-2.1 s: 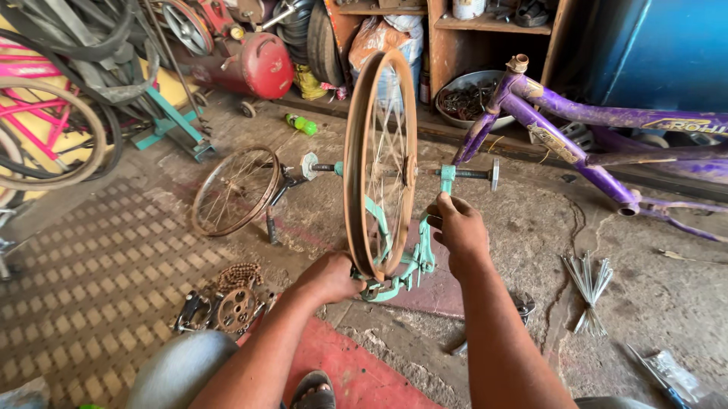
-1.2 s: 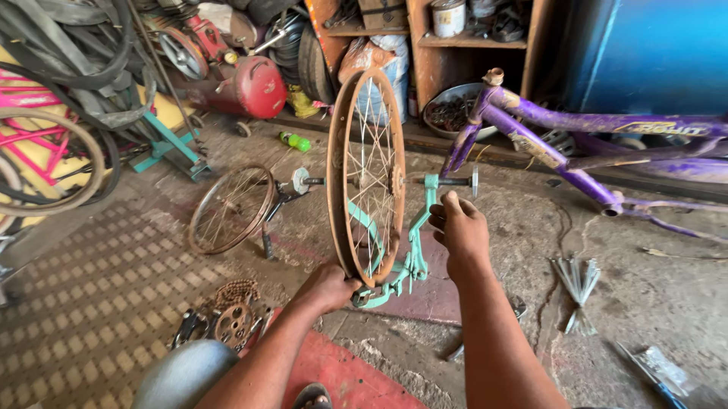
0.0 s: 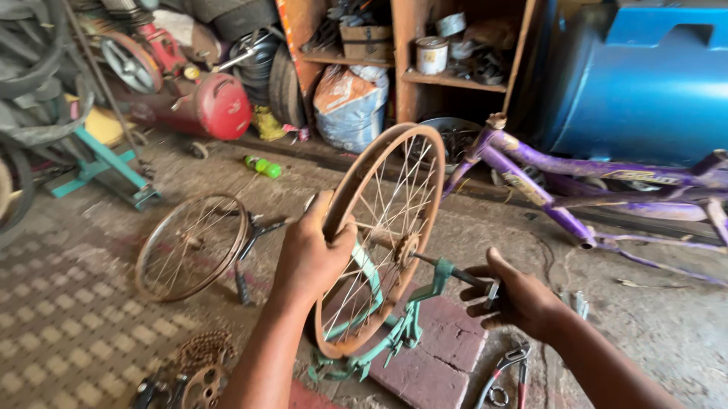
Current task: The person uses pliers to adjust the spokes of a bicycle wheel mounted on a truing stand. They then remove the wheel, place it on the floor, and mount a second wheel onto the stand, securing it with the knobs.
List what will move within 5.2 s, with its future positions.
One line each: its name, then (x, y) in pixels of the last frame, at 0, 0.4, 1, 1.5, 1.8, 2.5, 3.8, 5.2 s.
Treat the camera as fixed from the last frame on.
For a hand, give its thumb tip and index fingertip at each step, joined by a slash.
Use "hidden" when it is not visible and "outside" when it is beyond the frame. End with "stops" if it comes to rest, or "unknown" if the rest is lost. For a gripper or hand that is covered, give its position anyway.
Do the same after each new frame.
left hand: (351, 221)/(342, 205) (361, 220)/(329, 184) (354, 216)/(330, 183) (357, 216)/(334, 182) (359, 215)/(348, 193) (363, 214)/(352, 186) (366, 212)/(351, 183) (368, 212)/(355, 183)
right hand: (492, 250)/(468, 275) (471, 287)/(472, 272) (471, 295)/(473, 287) (473, 291)/(474, 272) (482, 282)/(477, 276) (490, 289)/(484, 269) (488, 295)/(486, 276) (493, 285)/(496, 264)

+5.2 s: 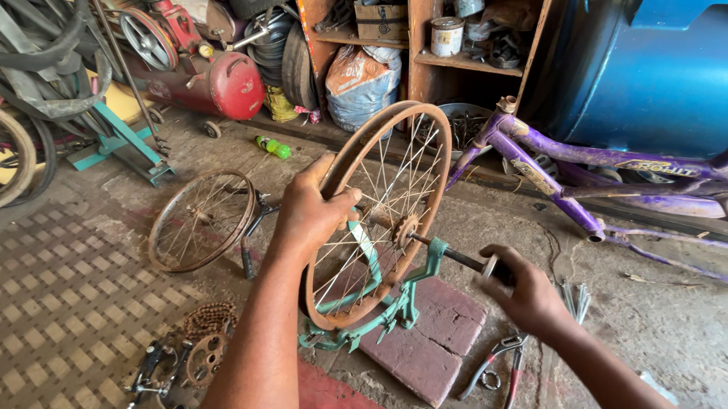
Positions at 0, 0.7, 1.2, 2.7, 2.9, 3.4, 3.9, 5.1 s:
rusty spoked bicycle wheel with sprocket: (378, 220) (378, 220) (378, 223) (401, 238) (394, 237) (389, 232) (393, 235) (389, 206)
mint green truing stand with knobs: (384, 294) (385, 295) (386, 298) (374, 318) (374, 313) (369, 307) stops
left hand: (356, 192)/(345, 163) (356, 194)/(349, 165) (357, 195)/(347, 165) (316, 214)/(311, 192) (294, 254)/(289, 228) (291, 238)/(290, 245) (295, 246)/(292, 241) (310, 236)/(289, 217)
right hand: (484, 274)/(490, 253) (482, 275)/(489, 265) (470, 285)/(490, 255) (400, 215)/(412, 200) (400, 208)/(410, 200) (402, 196)/(409, 178) (412, 192)/(420, 174) (417, 171)/(419, 157)

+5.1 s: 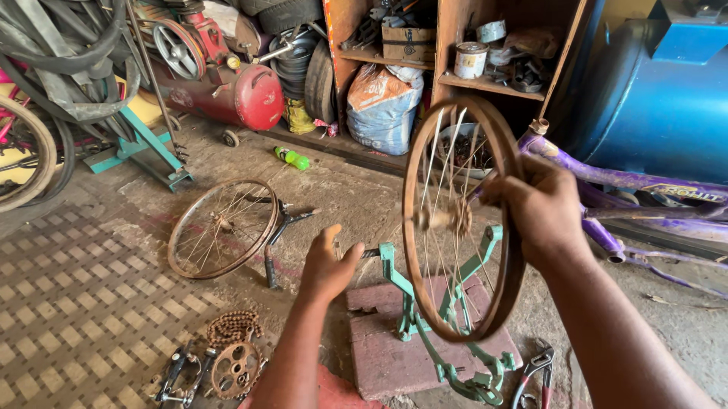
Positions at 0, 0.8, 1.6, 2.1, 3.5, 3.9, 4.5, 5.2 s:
rusty spoked bicycle wheel with sprocket: (461, 217) (712, 191) (657, 313) (611, 342) hidden hidden (656, 351) (656, 351)
rusty silver-brown spoked bicycle wheel: (223, 227) (223, 227) (223, 227) (223, 227) (218, 217) (214, 222) (259, 168) (500, 152)
mint green truing stand with knobs: (427, 317) (453, 323) (457, 311) (455, 306) hidden hidden (470, 316) (470, 316)
left hand: (361, 244)/(336, 226) (426, 272)/(397, 232) (422, 285)/(402, 236) (427, 286)/(406, 239) (261, 255)/(241, 239) (246, 252)/(235, 245) (236, 137)/(229, 145) (449, 156)/(437, 189)
right hand: (493, 184)/(492, 171) outside (574, 296)/(573, 278) (530, 359)/(528, 343) unknown

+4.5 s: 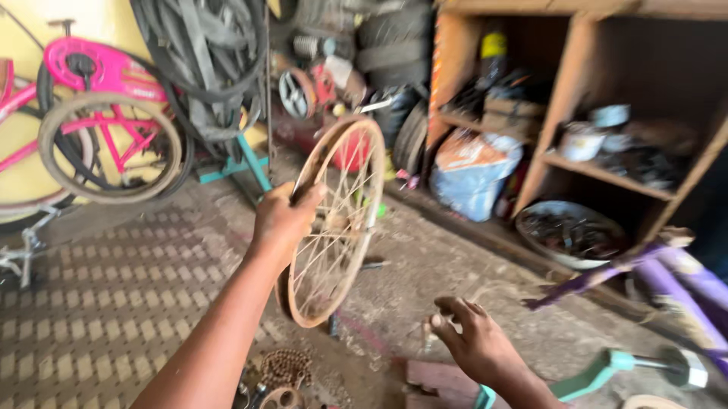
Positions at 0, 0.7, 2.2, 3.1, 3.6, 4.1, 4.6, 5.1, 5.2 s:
rusty silver-brown spoked bicycle wheel: (333, 222) outside (611, 318) (612, 299) (713, 322) (675, 372) (564, 340) (544, 327) (545, 320)
mint green truing stand with knobs: (546, 392) (546, 392) (546, 392) (546, 392) (546, 392) (546, 392) outside (481, 400) (484, 394)
left hand: (322, 191)/(312, 196) (613, 304)/(578, 324) (524, 320)/(542, 314) (525, 301)/(539, 298) (566, 265)/(543, 263) (542, 311)/(529, 304) (391, 290)/(380, 298) (402, 303)/(397, 288) (406, 300)/(405, 277)
right hand: (431, 317)/(438, 300) (634, 303)/(631, 286) (693, 335)/(685, 314) (716, 323)/(722, 307) (718, 305)/(718, 288) (673, 315)/(600, 326) (565, 330)/(540, 322) (549, 327)/(538, 327) (548, 325)/(535, 324)

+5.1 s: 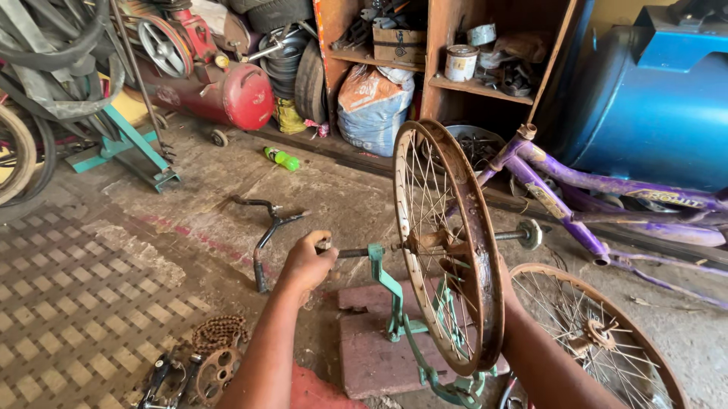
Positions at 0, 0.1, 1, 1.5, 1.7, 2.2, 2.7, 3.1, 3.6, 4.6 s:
left hand: (335, 251)/(331, 238) (338, 247)/(336, 226) (403, 337)/(392, 339) (390, 336)/(382, 332) (385, 330)/(379, 331) (389, 333)/(380, 334) (326, 213)/(313, 222) (338, 218)/(338, 217) (339, 228)/(339, 219) (387, 245)/(391, 241)

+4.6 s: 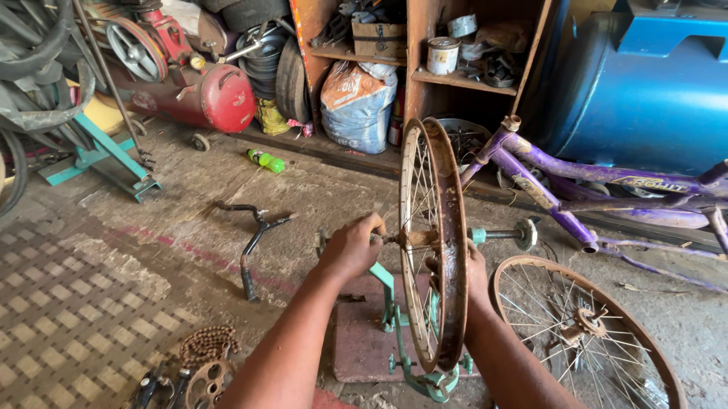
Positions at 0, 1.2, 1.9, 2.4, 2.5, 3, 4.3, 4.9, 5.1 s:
left hand: (374, 243)/(379, 238) (325, 216)/(325, 233) (325, 234)/(327, 229) (324, 228)/(325, 231) (326, 233)/(323, 224) (330, 236)/(331, 223) (327, 238)/(319, 228) (414, 259)/(402, 207) (410, 256)/(395, 208)
right hand: (450, 242)/(443, 240) (443, 240)/(443, 233) (449, 238)/(447, 235) (448, 242)/(447, 235) (448, 243)/(447, 235) (445, 242)/(447, 235) (448, 240)/(445, 237) (436, 242)/(440, 232) (453, 230)/(457, 228)

